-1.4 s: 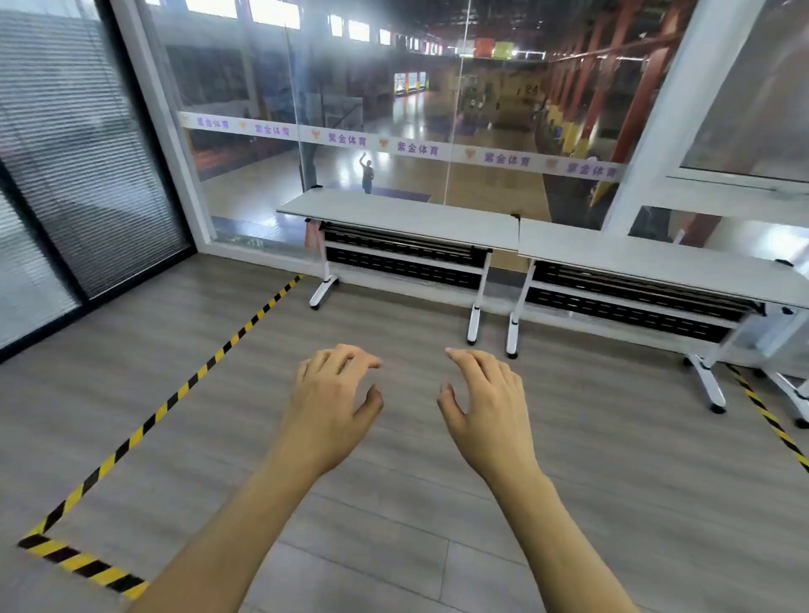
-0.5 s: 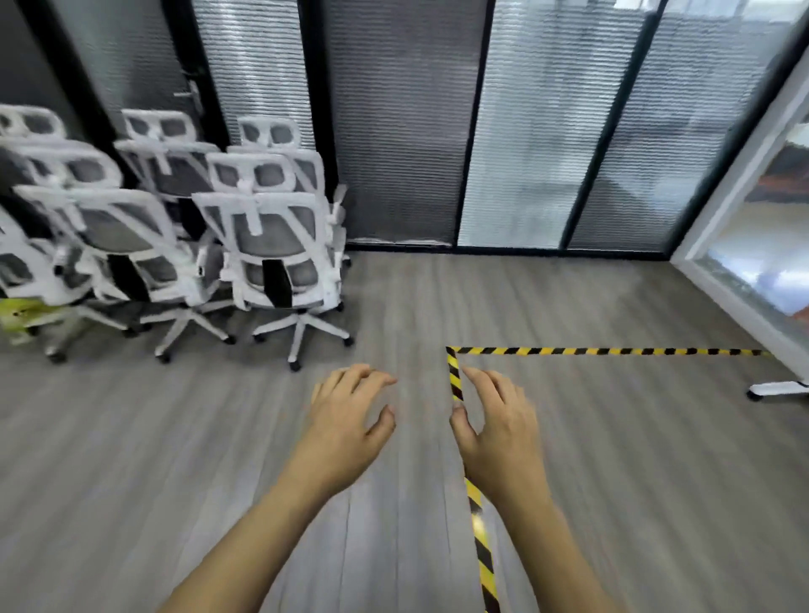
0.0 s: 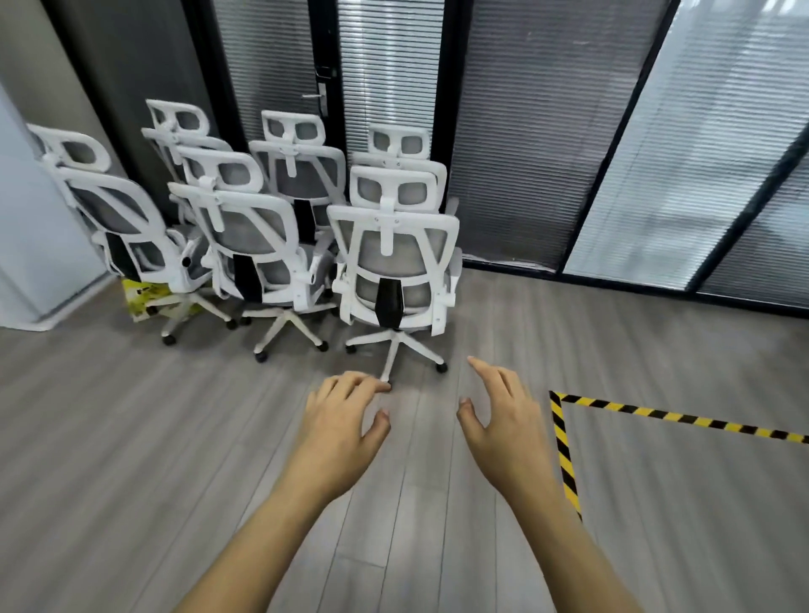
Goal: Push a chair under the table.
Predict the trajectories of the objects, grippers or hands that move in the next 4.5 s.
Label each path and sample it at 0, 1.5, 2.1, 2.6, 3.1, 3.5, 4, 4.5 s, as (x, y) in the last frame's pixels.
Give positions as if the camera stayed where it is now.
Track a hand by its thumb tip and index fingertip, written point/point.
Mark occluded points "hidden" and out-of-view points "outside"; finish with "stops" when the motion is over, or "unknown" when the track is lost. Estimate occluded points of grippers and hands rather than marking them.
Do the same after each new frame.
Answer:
white mesh office chair: (394, 272) (389, 237) (387, 250) (418, 305) (493, 440) outside outside hidden
left hand: (384, 409)/(389, 390) (364, 208)/(365, 205) (360, 224)/(360, 220) (393, 269)/(398, 263) (479, 389)/(493, 386) outside outside unknown
right hand: (465, 400)/(472, 360) (409, 212)/(419, 213) (397, 231)/(414, 235) (413, 291)/(433, 304) (482, 447)/(510, 491) outside unknown

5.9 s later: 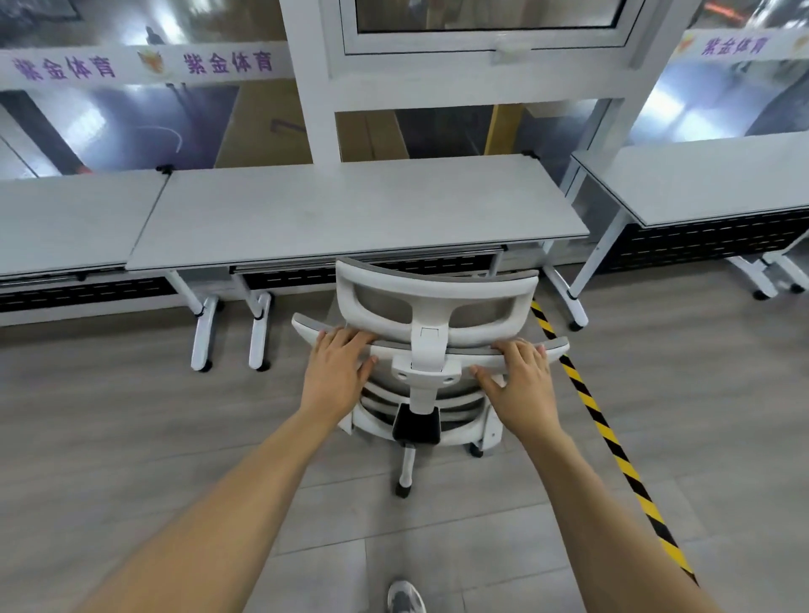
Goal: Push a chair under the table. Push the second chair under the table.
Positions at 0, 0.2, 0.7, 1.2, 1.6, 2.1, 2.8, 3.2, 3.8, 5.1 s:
white mesh office chair: (426, 367) (426, 365) (355, 435) stops
left hand: (371, 360)/(374, 337) (359, 371)/(361, 347) (155, 507)/(139, 474) unknown
right hand: (477, 366)/(494, 349) (473, 357)/(480, 341) (226, 435)/(219, 406) outside unknown

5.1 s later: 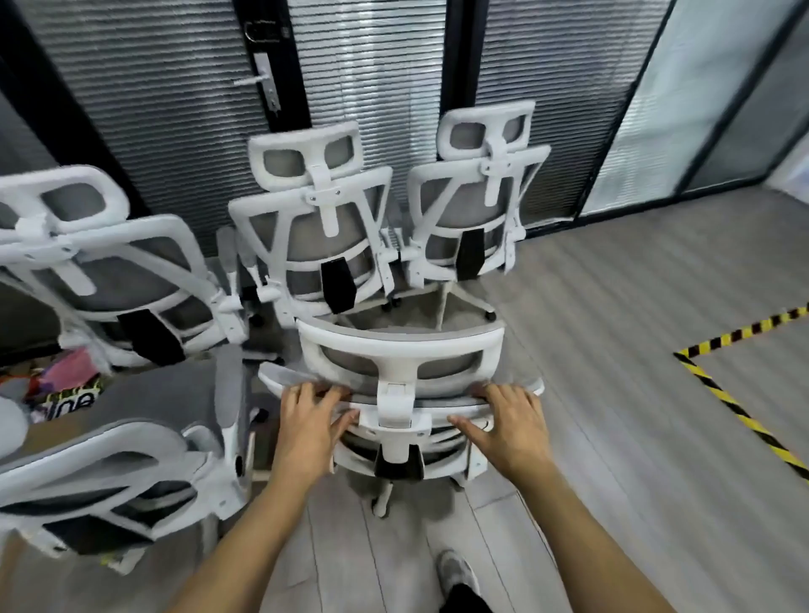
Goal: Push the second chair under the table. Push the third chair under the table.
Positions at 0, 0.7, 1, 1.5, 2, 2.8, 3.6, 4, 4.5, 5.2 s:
white mesh office chair: (399, 402) (619, 480) (780, 521) outside outside outside outside outside outside outside
left hand: (351, 412)/(345, 395) (623, 460)/(614, 441) outside/(806, 469) outside outside outside outside outside outside outside
right hand: (453, 416)/(473, 397) (758, 563)/(801, 566) outside outside outside outside outside outside outside outside

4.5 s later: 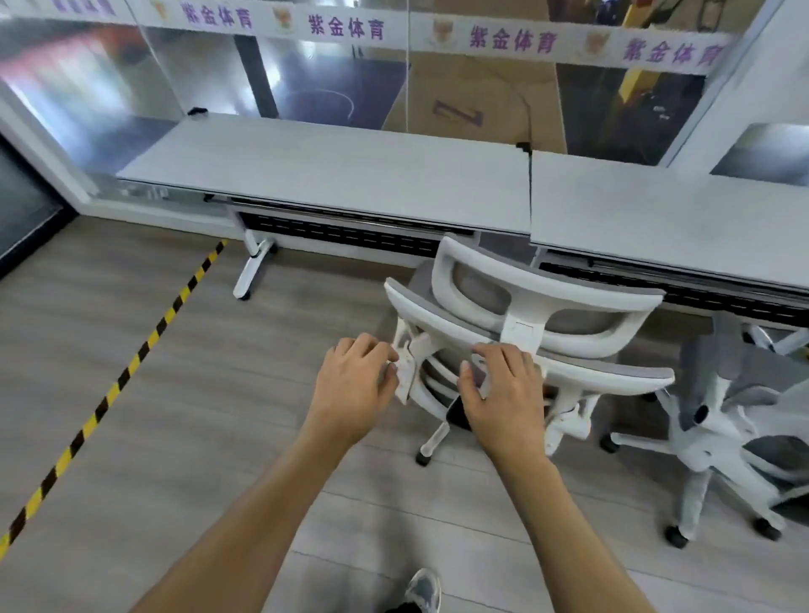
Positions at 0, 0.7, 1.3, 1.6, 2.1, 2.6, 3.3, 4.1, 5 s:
left hand: (379, 374)/(383, 365) outside unknown
right hand: (460, 368)/(466, 354) outside unknown

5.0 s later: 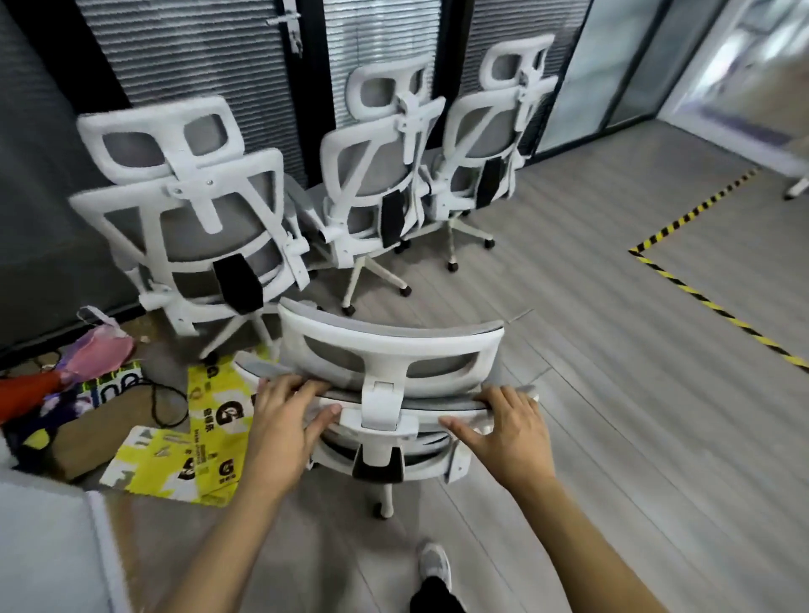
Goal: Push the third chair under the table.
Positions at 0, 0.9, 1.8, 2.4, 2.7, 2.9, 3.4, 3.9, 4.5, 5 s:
white mesh office chair: (382, 404) (721, 364) outside outside outside outside outside outside outside outside
left hand: (347, 403)/(338, 390) (784, 321)/(764, 310) outside outside outside outside outside outside outside outside
right hand: (455, 422)/(488, 413) outside outside outside outside outside outside outside outside outside

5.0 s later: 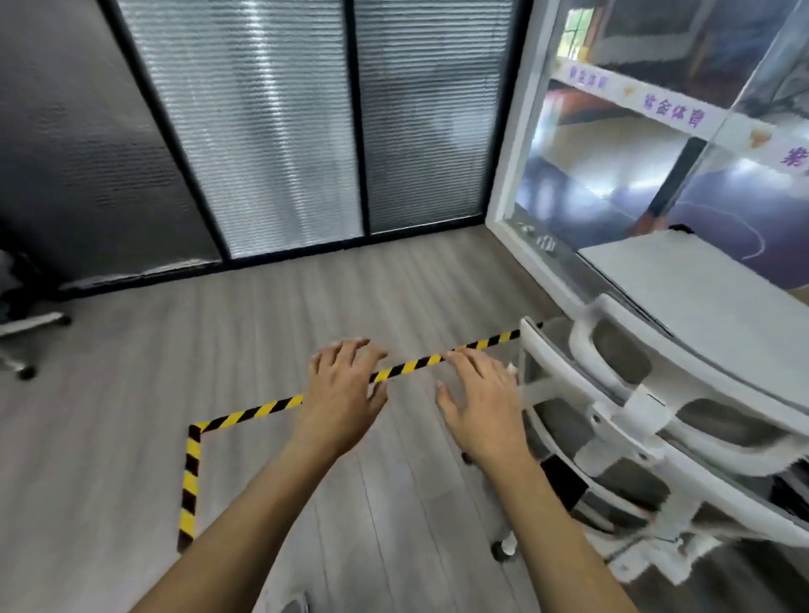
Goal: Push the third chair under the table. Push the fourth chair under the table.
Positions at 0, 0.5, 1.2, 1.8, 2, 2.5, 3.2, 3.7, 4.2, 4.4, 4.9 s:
left hand: (367, 382)/(367, 355) outside outside outside outside outside outside outside outside outside outside
right hand: (430, 382)/(433, 355) (49, 406)/(50, 367) outside outside outside outside outside outside outside outside outside

